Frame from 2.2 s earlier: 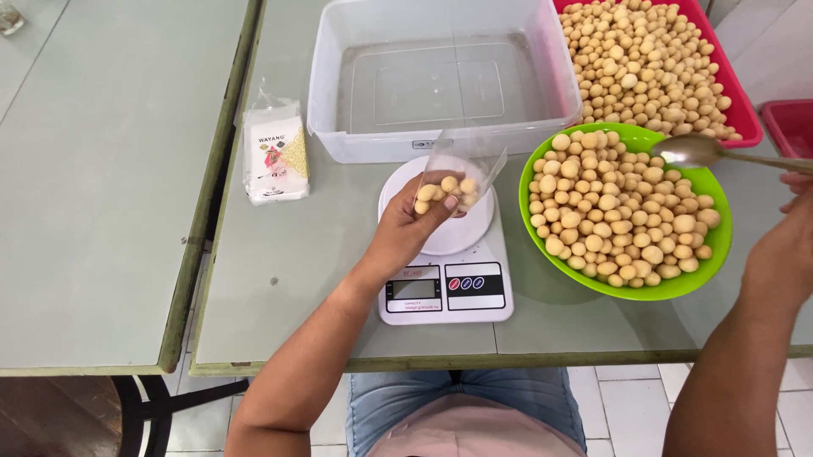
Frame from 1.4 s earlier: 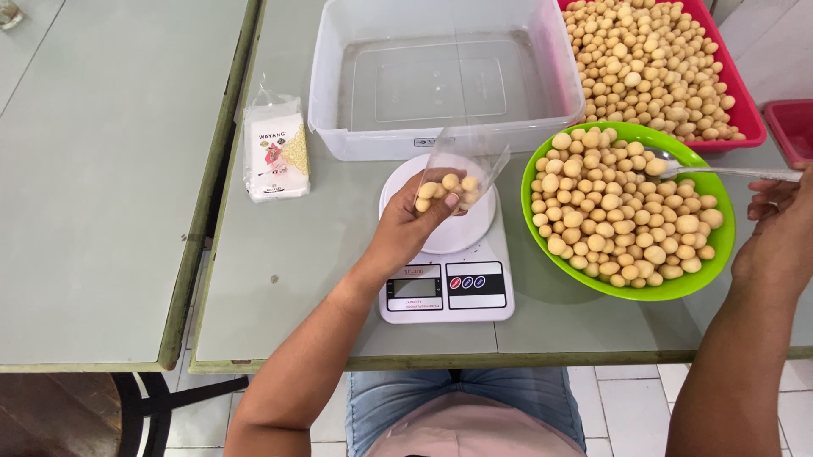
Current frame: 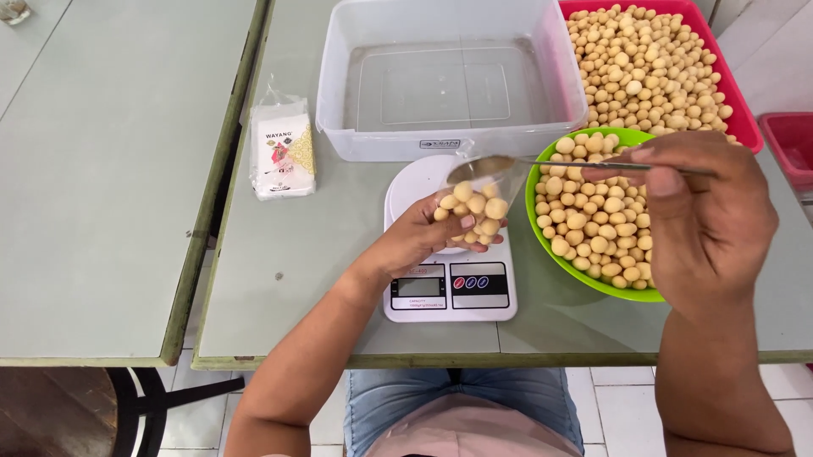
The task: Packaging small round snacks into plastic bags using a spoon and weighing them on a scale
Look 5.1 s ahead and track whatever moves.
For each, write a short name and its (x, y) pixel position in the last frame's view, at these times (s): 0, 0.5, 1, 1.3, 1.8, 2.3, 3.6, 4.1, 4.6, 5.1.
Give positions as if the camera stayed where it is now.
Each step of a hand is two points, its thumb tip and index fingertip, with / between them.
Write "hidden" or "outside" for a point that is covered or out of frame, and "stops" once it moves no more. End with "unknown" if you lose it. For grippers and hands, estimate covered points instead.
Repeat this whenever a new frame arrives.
metal spoon: (572, 164) (748, 135) (722, 166) (720, 167) (714, 163) (717, 170) (648, 140) (561, 174) (583, 136) (689, 181)
small clear plastic bag of round snacks: (475, 199) (463, 194) (459, 192) (456, 189) (457, 190) (457, 189) (488, 213) (479, 207) (464, 199) (451, 180)
left hand: (474, 222)/(495, 209) (465, 213)/(477, 190) (462, 204)/(477, 191) (459, 204)/(475, 191) (461, 202)/(477, 192) (460, 203)/(477, 192) (484, 233)/(494, 223) (480, 234)/(498, 214) (471, 233)/(491, 202) (463, 210)/(478, 190)
right hand: (661, 169)/(656, 156) outside/(792, 172) outside/(787, 164) outside/(782, 168) (811, 158)/(785, 161) (811, 158)/(784, 163) (762, 93)/(742, 102) (646, 164)/(633, 150) (772, 190)/(718, 173) (721, 217)/(712, 196)

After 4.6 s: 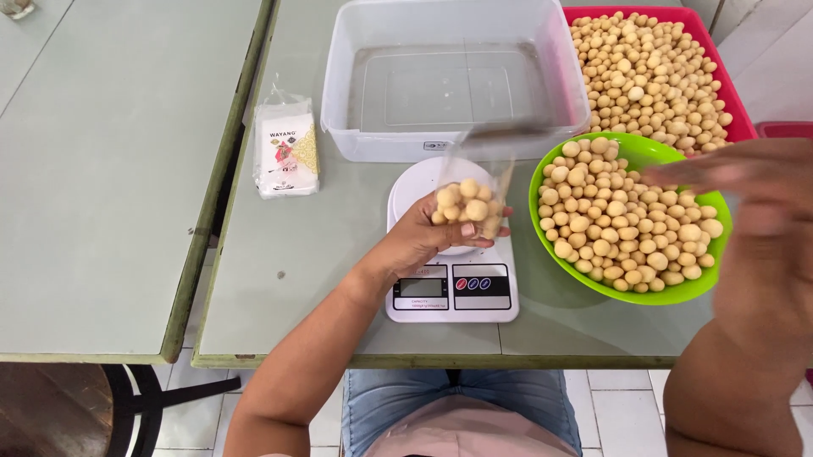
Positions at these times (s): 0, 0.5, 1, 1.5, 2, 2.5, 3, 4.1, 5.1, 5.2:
metal spoon: (591, 137) (693, 184) (675, 218) stops
small clear plastic bag of round snacks: (470, 198) (457, 179) (441, 165) (453, 182) (468, 176) (474, 180) (473, 181) (469, 191) (451, 191) (452, 190)
left hand: (477, 232)/(497, 202) (469, 209)/(484, 190) (458, 198)/(467, 176) (467, 219)/(468, 187) (459, 258)/(435, 219) (478, 310)/(467, 286) (479, 302)/(468, 290) (464, 207)/(455, 184) (435, 180)/(433, 161) (432, 181)/(431, 162)
right hand: (779, 192)/(725, 175) (724, 219)/(716, 200) (649, 265)/(666, 222) (461, 184)/(459, 151) (480, 163)/(463, 161) (492, 164)/(475, 163) (491, 165)/(475, 164) (469, 180)/(469, 178) (470, 173)/(484, 143) (471, 174)/(485, 143)

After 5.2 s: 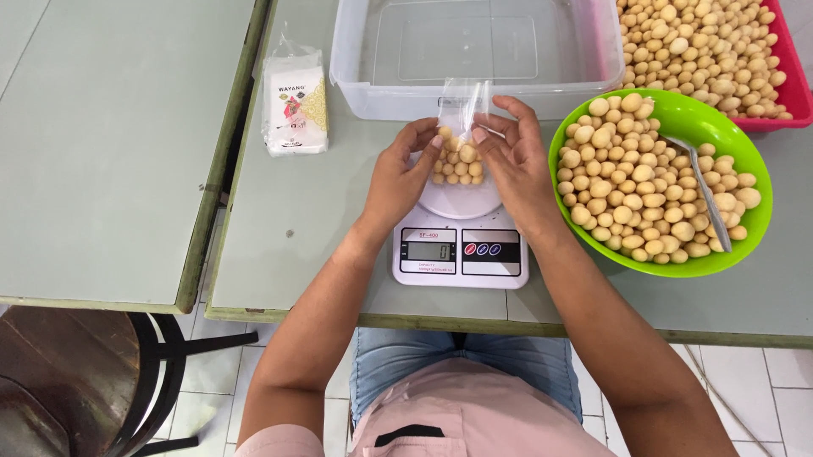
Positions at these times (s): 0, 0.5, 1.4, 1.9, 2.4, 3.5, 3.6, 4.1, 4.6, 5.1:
small clear plastic bag of round snacks: (460, 150) (459, 150) (459, 150) (456, 155) (452, 161) (461, 134) (462, 134) (462, 145) (456, 159) (450, 173)
left hand: (439, 139)/(439, 119) (435, 147)/(435, 119) (440, 149)/(437, 121) (441, 142)/(434, 112) (437, 135)/(447, 131) (449, 146)/(445, 115) (456, 150)/(451, 122) (449, 146)/(451, 134) (449, 146)/(451, 129) (437, 148)/(450, 131)
right hand: (480, 133)/(498, 98) (481, 138)/(503, 100) (479, 141)/(499, 103) (484, 137)/(499, 110) (484, 140)/(500, 115) (450, 162)/(459, 132) (453, 163)/(462, 135) (476, 140)/(466, 138) (475, 146)/(464, 128) (478, 155)/(467, 140)

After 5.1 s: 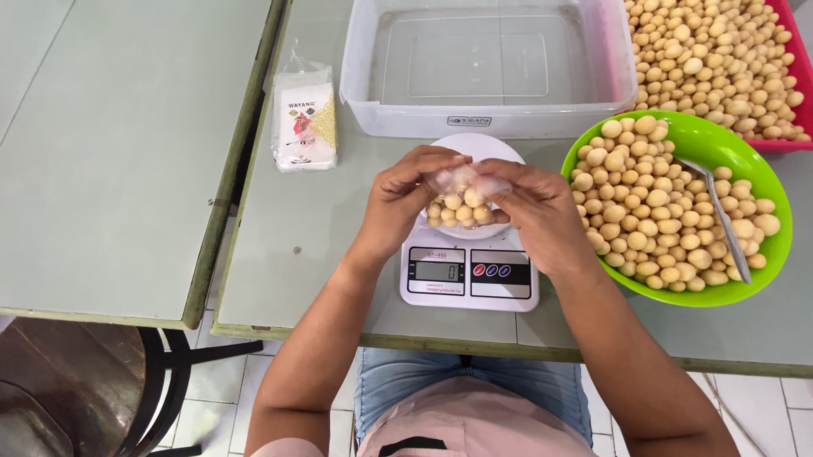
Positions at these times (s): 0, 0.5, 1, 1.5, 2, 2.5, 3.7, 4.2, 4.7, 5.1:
small clear plastic bag of round snacks: (461, 199) (465, 185) (466, 190) (492, 231) (563, 228) (593, 206) (481, 181) (482, 186) (485, 199) (479, 190)
left hand: (448, 175)/(462, 158) (449, 172)/(458, 145) (460, 183)/(460, 180) (489, 213)/(491, 216) (577, 193)/(584, 192) (616, 176)/(620, 187) (468, 163)/(472, 156) (479, 177)/(482, 166) (484, 184)/(488, 176) (473, 162)/(483, 157)
right hand: (489, 181)/(478, 165) (491, 176)/(485, 143) (473, 191)/(477, 178) (499, 215)/(509, 209) (617, 224)/(613, 224) (676, 207)/(652, 216) (501, 183)/(502, 172) (507, 184)/(506, 183) (502, 190)/(500, 180) (503, 185)/(497, 167)

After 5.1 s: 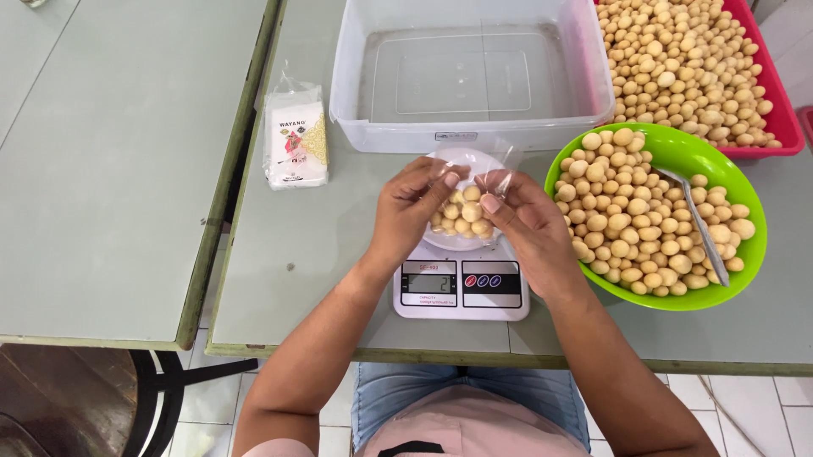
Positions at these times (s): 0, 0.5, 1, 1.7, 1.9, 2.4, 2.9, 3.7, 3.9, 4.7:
small clear plastic bag of round snacks: (465, 204) (466, 202) (476, 215) (471, 209) (474, 208) (476, 201) (471, 208) (489, 194) (481, 196) (468, 197)
left hand: (458, 178)/(467, 172) (456, 182)/(461, 168) (456, 208)/(466, 196) (436, 211)/(445, 225) (439, 211)/(449, 224) (457, 224)/(458, 202) (445, 227)/(460, 201) (453, 233)/(472, 172) (458, 220)/(454, 141) (456, 177)/(462, 173)
right hand: (488, 198)/(482, 181) (505, 192)/(496, 179) (516, 196)/(508, 181) (513, 209)/(512, 202) (483, 220)/(495, 190) (491, 220)/(500, 175) (483, 241)/(498, 180) (499, 225)/(517, 165) (485, 218)/(488, 162) (469, 218)/(477, 178)

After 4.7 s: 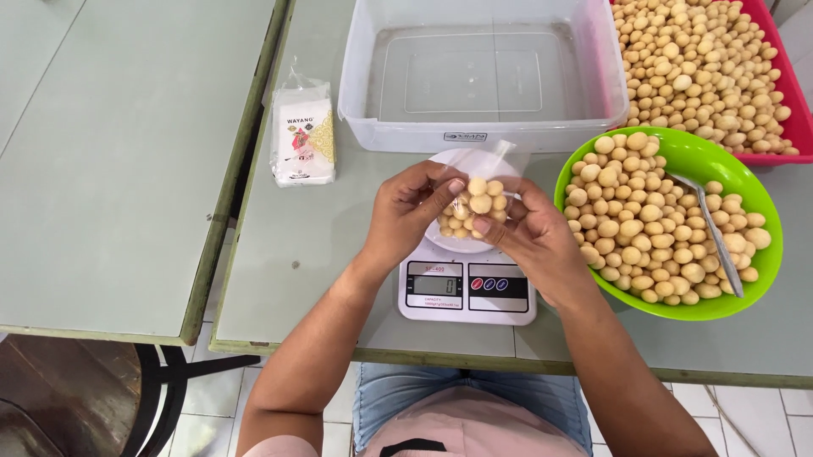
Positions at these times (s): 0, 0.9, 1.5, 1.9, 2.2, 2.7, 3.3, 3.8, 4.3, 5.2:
small clear plastic bag of round snacks: (475, 203) (479, 213) (471, 214) (474, 219) (417, 88) outside (400, 4) stops
left hand: (464, 183)/(470, 179) (464, 190)/(467, 176) (458, 200)/(458, 176) (465, 200)/(469, 191) (403, 75)/(397, 81) outside outside outside outside (298, 59)/(289, 47)
right hand: (476, 224)/(485, 184) (506, 197)/(497, 183) (499, 199)/(489, 188) (505, 195)/(503, 173) (501, 205)/(516, 176) (500, 201)/(513, 179) (493, 197)/(502, 175) (494, 197)/(503, 174) (497, 197)/(505, 178) (499, 211)/(503, 196)

